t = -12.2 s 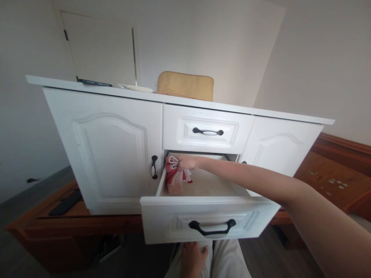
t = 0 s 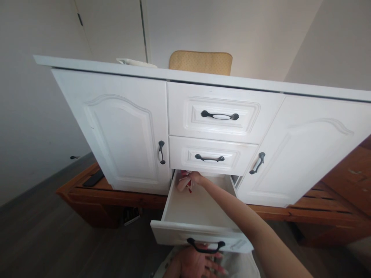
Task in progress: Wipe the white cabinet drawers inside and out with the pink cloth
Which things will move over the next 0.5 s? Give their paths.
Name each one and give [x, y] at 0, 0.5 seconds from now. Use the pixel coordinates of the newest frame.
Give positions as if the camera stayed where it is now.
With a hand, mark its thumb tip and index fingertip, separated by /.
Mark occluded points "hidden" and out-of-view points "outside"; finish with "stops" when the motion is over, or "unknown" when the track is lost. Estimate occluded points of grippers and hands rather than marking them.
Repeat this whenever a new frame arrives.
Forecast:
pink cloth: [185, 181] [179, 219]
right hand: [183, 182]/[182, 182] [179, 219]/[178, 220]

